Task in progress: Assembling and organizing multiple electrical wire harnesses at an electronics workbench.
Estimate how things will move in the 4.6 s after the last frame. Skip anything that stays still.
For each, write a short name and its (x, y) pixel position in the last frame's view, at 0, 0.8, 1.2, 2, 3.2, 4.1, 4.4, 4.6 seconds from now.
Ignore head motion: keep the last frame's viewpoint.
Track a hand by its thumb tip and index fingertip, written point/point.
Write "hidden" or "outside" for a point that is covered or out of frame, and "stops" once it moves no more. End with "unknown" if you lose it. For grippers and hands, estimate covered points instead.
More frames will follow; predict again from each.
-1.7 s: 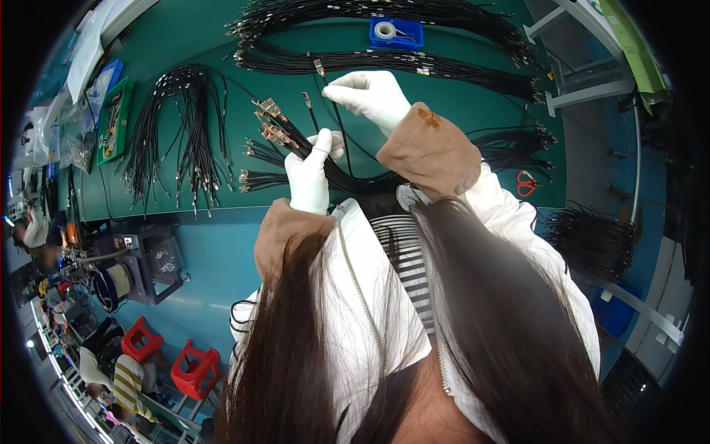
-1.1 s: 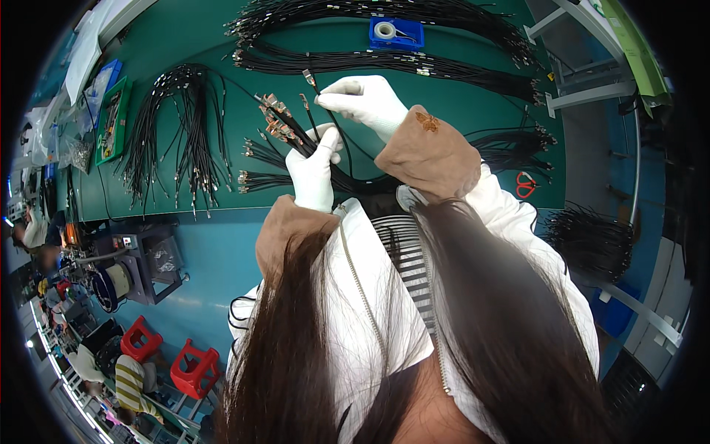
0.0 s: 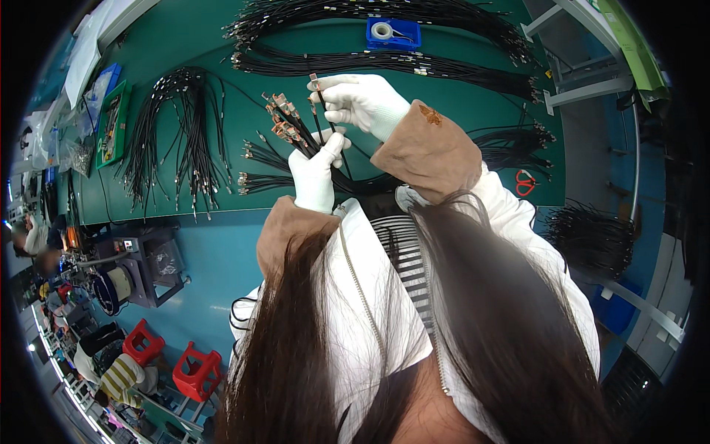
bundle of black cables with metal terminals: (337, 178) (338, 181) (337, 180) (332, 177) (325, 161) (330, 170) stops
single black cable with metal terminal: (331, 123) (332, 125) (332, 123) (371, 104) (355, 92) (325, 107) stops
left hand: (338, 136)/(339, 132) (342, 141)/(342, 138) (340, 140)/(341, 137) (290, 134)/(290, 134) (279, 123)/(284, 126) (285, 134)/(290, 134) (285, 140)/(287, 136) (292, 136)/(293, 132)
right hand: (328, 94)/(316, 86) (324, 100)/(318, 93) (324, 100)/(321, 91) (373, 41)/(372, 46) (361, 128)/(364, 114) (361, 162)/(354, 155) (344, 162)/(342, 153) (320, 163)/(322, 154)

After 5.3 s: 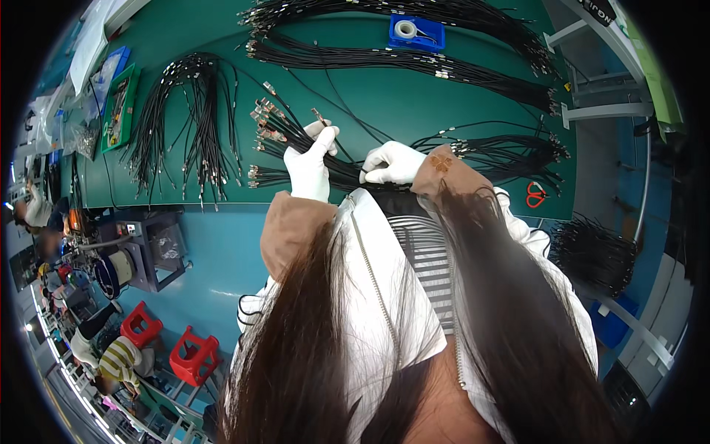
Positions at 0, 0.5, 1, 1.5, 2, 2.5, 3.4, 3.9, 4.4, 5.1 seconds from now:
bundle of black cables with metal terminals: (342, 171) (346, 170) (344, 170) (345, 171) (348, 168) (345, 172) (330, 160) (330, 156) (339, 167) (344, 169)
single black cable with metal terminal: (344, 104) (344, 104) (344, 104) (344, 104) (344, 104) (344, 104) (325, 87) (331, 75) (353, 100) (342, 93)
single black cable with metal terminal: (319, 97) (319, 97) (319, 97) (319, 97) (319, 97) (319, 97) (305, 93) (325, 70) (340, 105) (329, 100)
left hand: (331, 131)/(327, 124) (325, 122)/(330, 123) (322, 120)/(327, 124) (325, 122)/(328, 126) (328, 122)/(333, 125) (321, 122)/(327, 123) (310, 126)/(309, 123) (306, 117)/(308, 115) (323, 129)/(324, 124) (344, 131)/(342, 129)
right hand: (368, 179)/(367, 178) (351, 153)/(355, 152) (358, 156)/(362, 156) (363, 150)/(367, 146) (369, 149)/(372, 142) (361, 151)/(364, 147) (321, 108)/(325, 102) (309, 43)/(296, 53) (328, 87)/(324, 95) (318, 101)/(321, 106)

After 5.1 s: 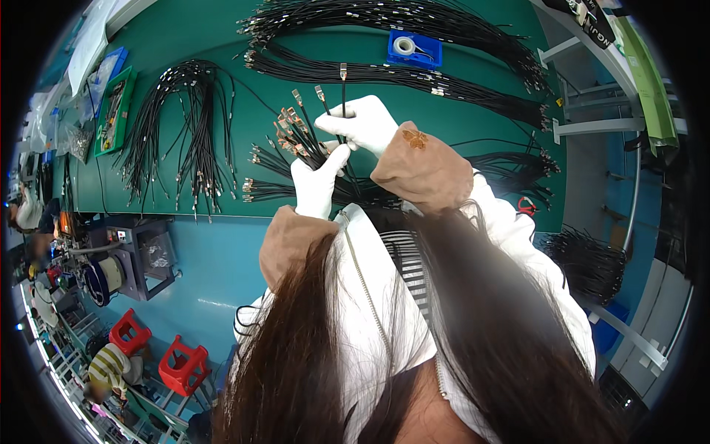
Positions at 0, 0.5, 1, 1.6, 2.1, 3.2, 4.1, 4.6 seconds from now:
bundle of black cables with metal terminals: (343, 186) (341, 182) (340, 183) (340, 184) (340, 183) (340, 184) (340, 177) (335, 165)
single black cable with metal terminal: (344, 112) (341, 123) (343, 125) (342, 126) (342, 127) (341, 127) (326, 114) (375, 99)
single black cable with metal terminal: (332, 120) (331, 124) (332, 124) (332, 125) (333, 124) (332, 125) (317, 113) (369, 100)
left hand: (344, 150)/(342, 147) (342, 147)/(339, 144) (342, 148)/(340, 145) (342, 149)/(341, 146) (343, 149)/(342, 146) (345, 150)/(343, 147) (328, 136)/(326, 132) (315, 128)/(314, 123)
right hand: (320, 119)/(321, 123) (331, 111)/(335, 115) (334, 112)/(338, 115) (334, 113)/(339, 116) (334, 114)/(338, 117) (334, 115)/(338, 119) (336, 163)/(338, 154) (366, 64)/(371, 64)

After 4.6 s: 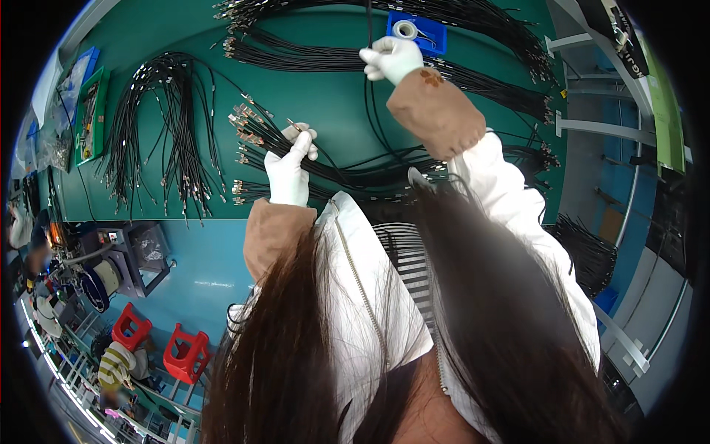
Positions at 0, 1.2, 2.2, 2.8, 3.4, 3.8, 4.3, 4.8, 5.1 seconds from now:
bundle of black cables with metal terminals: (331, 174) (340, 199) (345, 190) stops
single black cable with metal terminal: (372, 94) (357, 72) stops
single black cable with metal terminal: (366, 98) (350, 82) stops
small bunch of black cables with metal terminals: hidden (332, 169) (336, 137) (339, 143) (348, 136) (343, 133) (353, 152) stops
left hand: (306, 135)/(304, 127) (329, 158)/(325, 150) (332, 146)/(346, 143) (330, 149)/(344, 151) (327, 148)/(343, 139) (328, 146)/(341, 139) (332, 144)/(346, 141) (333, 148)/(337, 148) (334, 147)/(338, 148)
right hand: (361, 54)/(367, 53) (336, 179)/(340, 180) (332, 119)/(331, 118) (326, 124)/(337, 124) (342, 102)/(350, 107) (349, 100)/(349, 100) (327, 133)/(321, 126) (329, 127)/(333, 124) (331, 121)/(337, 121)

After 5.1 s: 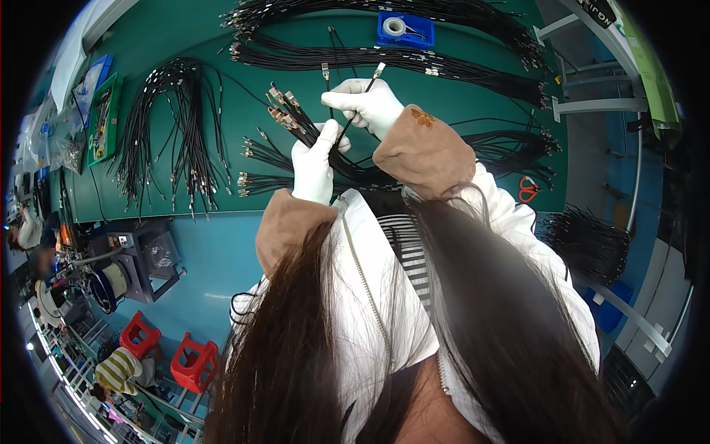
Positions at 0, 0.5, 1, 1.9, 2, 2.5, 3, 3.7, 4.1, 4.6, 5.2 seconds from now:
small bunch of black cables with metal terminals: (345, 127) (344, 125) (353, 139) (357, 138) (356, 139) (355, 145) (357, 142) (358, 141) (361, 131) (358, 134) (356, 139)
right hand: (324, 98)/(331, 100) (351, 76)/(338, 85) (317, 112)/(315, 106) (326, 103)/(327, 106) (325, 103)/(327, 106) (313, 120)/(311, 115) (330, 103)/(328, 106) (329, 106)/(331, 111) (352, 80)/(346, 92) (344, 79)/(330, 94) (323, 104)/(324, 104)

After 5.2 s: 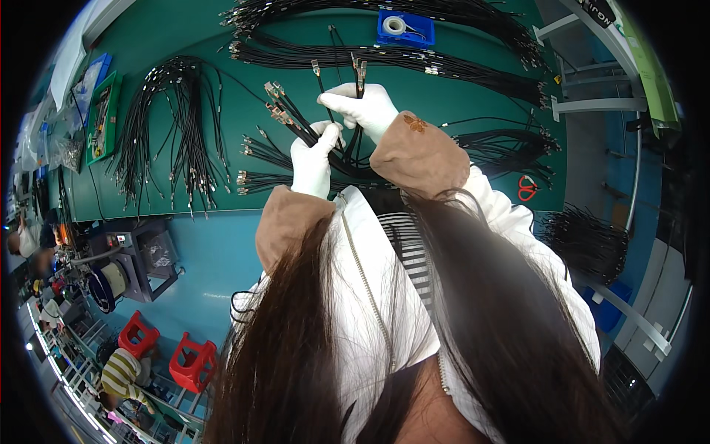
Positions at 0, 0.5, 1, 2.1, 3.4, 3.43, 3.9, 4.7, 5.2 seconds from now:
left hand: (334, 128)/(337, 127) (331, 125)/(337, 124) (318, 116)/(329, 115) (334, 131)/(332, 129) (312, 125)/(307, 127) (315, 125)/(310, 126) (341, 130)/(337, 132) (345, 131)/(340, 133) (302, 119)/(323, 122)
right hand: (324, 101)/(324, 101) (327, 98)/(327, 102) (329, 96)/(325, 91) (326, 104)/(324, 107) (374, 81)/(369, 85) (369, 80)/(365, 85) (327, 111)/(326, 112) (330, 110)/(327, 114) (354, 84)/(348, 89)

